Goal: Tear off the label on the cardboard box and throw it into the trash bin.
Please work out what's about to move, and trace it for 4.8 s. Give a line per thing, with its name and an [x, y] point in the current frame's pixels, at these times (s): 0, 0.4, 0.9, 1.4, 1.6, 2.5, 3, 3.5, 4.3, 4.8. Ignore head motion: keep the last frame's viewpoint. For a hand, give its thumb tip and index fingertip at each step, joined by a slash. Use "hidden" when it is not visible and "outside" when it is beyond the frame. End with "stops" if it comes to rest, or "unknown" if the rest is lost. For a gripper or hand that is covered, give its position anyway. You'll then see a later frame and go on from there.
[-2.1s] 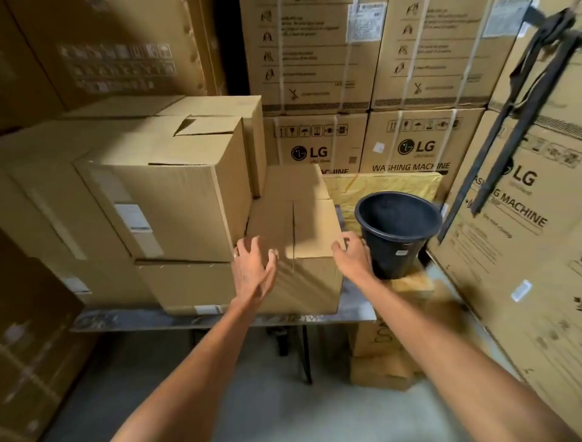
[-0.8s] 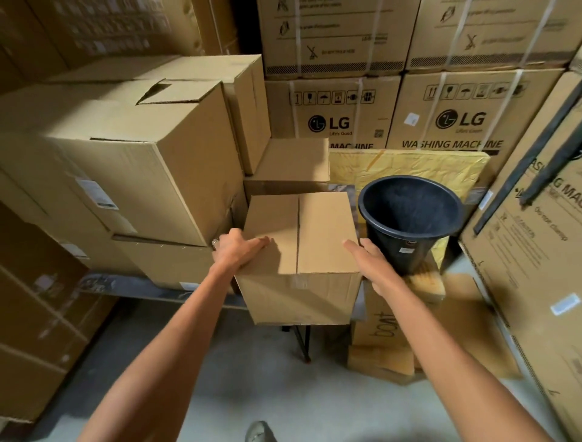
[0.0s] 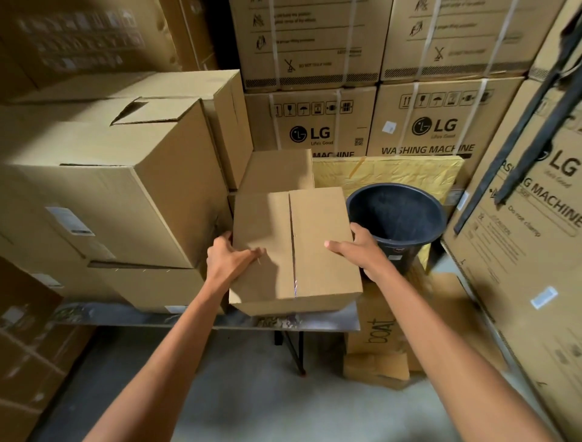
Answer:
small cardboard box: [294, 249] [296, 261] [303, 272] [294, 268] [294, 268] [295, 251] [298, 274] [295, 266] [297, 260] [290, 260]
white barcode label with clear tape: hidden hidden hidden hidden hidden hidden hidden hidden [239, 284] [251, 265]
left hand: [263, 248]/[240, 238] [267, 274]/[235, 250] [273, 318]/[243, 283] [250, 317]/[244, 293] [225, 277]/[222, 261] [253, 263]/[238, 238] [263, 307]/[236, 277] [254, 320]/[240, 293] [276, 263]/[259, 233] [308, 269]/[296, 231]
right hand: [325, 244]/[336, 230] [331, 268]/[345, 236] [334, 315]/[364, 281] [356, 318]/[353, 294] [371, 271]/[365, 261] [328, 255]/[350, 231] [337, 298]/[366, 262] [340, 314]/[360, 300] [377, 265]/[371, 250] [375, 296]/[369, 281]

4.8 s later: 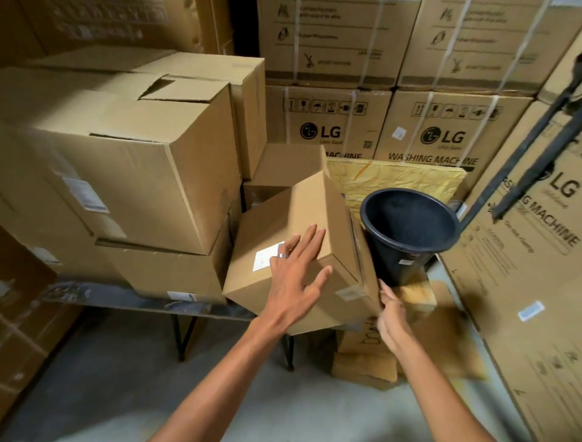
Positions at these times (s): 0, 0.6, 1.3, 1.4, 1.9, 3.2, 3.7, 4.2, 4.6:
small cardboard box: [305, 255] [306, 254] [309, 250] [312, 252] [311, 255] [301, 261] [299, 249] [301, 251] [302, 276]
white barcode label with clear tape: [266, 257] [278, 255] [309, 274] [314, 274] [314, 279] [327, 301] [327, 300] [328, 301] [341, 295]
left hand: [331, 265]/[321, 226] [254, 271]/[234, 260] [299, 312]/[277, 307] [299, 306]/[277, 301] [300, 200]/[283, 168] [273, 270]/[240, 223] [276, 270]/[275, 244] [300, 263]/[293, 240] [308, 225]/[294, 213]
right hand: [384, 298]/[377, 282] [367, 252]/[364, 258] [345, 239]/[350, 212] [350, 238]/[353, 210] [352, 240]/[365, 218] [339, 271]/[351, 227] [344, 273]/[352, 239] [349, 270]/[350, 282] [366, 241]/[370, 248]

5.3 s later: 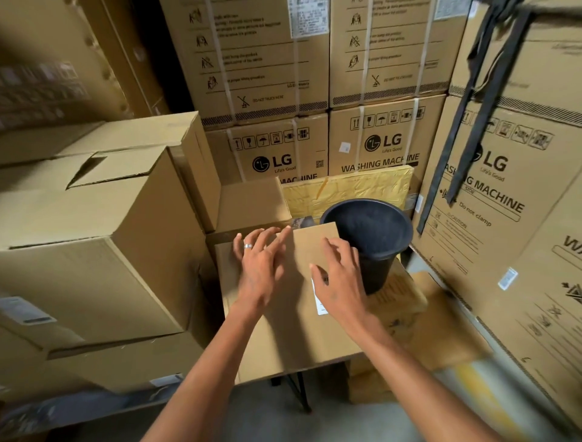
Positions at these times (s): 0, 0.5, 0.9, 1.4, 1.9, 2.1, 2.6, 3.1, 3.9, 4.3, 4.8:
white barcode label with clear tape: [320, 299] [320, 299] [320, 299] [320, 299] [320, 299] [320, 299] [320, 299] [320, 299] [336, 289] [335, 293] [337, 294]
left hand: [277, 254]/[286, 229] [276, 248]/[285, 225] [283, 268]/[283, 229] [284, 268]/[283, 231] [282, 267]/[283, 231] [282, 268]/[282, 230] [282, 255]/[282, 229] stops
right hand: [315, 266]/[327, 244] [315, 266]/[328, 245] [313, 277]/[344, 244] [316, 276]/[351, 240] [330, 266]/[345, 239] [330, 267]/[327, 255] [322, 254]/[321, 252] [310, 264]/[328, 243] [322, 265]/[336, 244] [326, 268]/[333, 251] [324, 272]/[325, 259]

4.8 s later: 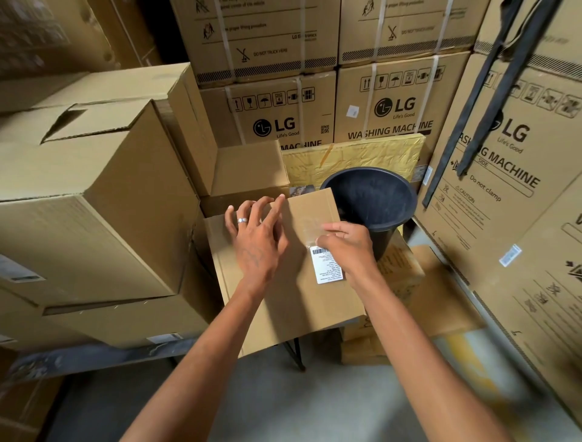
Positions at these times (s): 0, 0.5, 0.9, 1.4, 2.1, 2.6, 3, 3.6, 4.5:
small cardboard box: [284, 272] [283, 266] [279, 263] [279, 258] [279, 257] [281, 264] [280, 280] [275, 253] [269, 241]
white barcode label with clear tape: [326, 263] [327, 263] [326, 263] [329, 266] [340, 277] [354, 267] [361, 263] [378, 240] [374, 192]
left hand: [276, 221]/[277, 196] [274, 218]/[278, 194] [284, 213]/[277, 192] [296, 215]/[284, 192] [296, 215]/[288, 197] [304, 229]/[290, 202] [313, 260]/[291, 218] [306, 292]/[295, 259] [361, 207]/[365, 201]
right hand: [318, 242]/[320, 228] [321, 249]/[320, 234] [326, 261]/[319, 211] [327, 265]/[333, 206] [340, 276]/[339, 221] [354, 259]/[351, 204] [358, 252]/[358, 181] [372, 228]/[375, 177] [373, 194]/[387, 157]

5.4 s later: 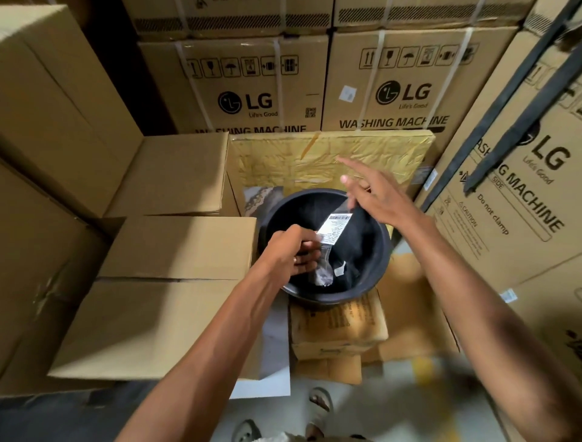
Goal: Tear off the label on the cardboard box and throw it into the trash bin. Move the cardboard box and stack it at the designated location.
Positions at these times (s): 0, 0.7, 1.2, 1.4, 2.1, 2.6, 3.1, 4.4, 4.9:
small cardboard box: [164, 296] [164, 296] [164, 296] [164, 296] [164, 296] [164, 296] [170, 321] outside outside
white barcode label with clear tape: [334, 229] [329, 222] [334, 234] [327, 248] [309, 281] hidden hidden hidden hidden
cardboard box with torn top flap: [32, 255] [32, 255] [32, 255] [32, 255] [32, 255] [32, 255] [32, 255] [32, 255] outside
left hand: [320, 241]/[319, 240] [319, 235]/[322, 234] [300, 213]/[289, 210] [300, 214]/[291, 207] [280, 221]/[284, 217] [191, 244]/[197, 237] [136, 326]/[134, 295] outside outside
right hand: [344, 177]/[338, 157] [332, 215]/[340, 192] [333, 230]/[331, 185] [331, 238]/[318, 206] [313, 245]/[309, 230] [256, 261]/[253, 248] [201, 326]/[237, 273] outside/[17, 300] outside

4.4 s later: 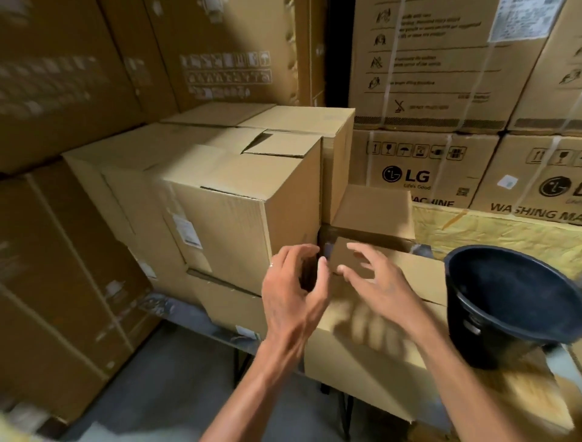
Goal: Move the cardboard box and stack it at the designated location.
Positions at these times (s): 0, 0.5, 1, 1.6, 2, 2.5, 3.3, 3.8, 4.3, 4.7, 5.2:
cardboard box with torn top flap: [244, 208] [241, 210] [246, 208] [278, 220] [355, 225] [417, 247] [424, 247] [413, 251] stops
left hand: [322, 258]/[318, 251] [177, 226]/[151, 213] [174, 213]/[146, 199] [185, 225]/[164, 204] [250, 239]/[231, 205] [338, 283]/[328, 240] [340, 212]/[361, 201] [336, 216]/[356, 204] [337, 221]/[354, 201] [337, 220]/[341, 184] [338, 217]/[341, 185]
right hand: [340, 268]/[347, 244] [254, 245]/[285, 213] [233, 242]/[286, 218] [268, 255]/[317, 246] [364, 265]/[423, 246] [456, 289]/[511, 263] [377, 239]/[400, 207] [387, 227]/[387, 220] [386, 233]/[387, 232] [380, 241]/[376, 238] [369, 249]/[367, 245]

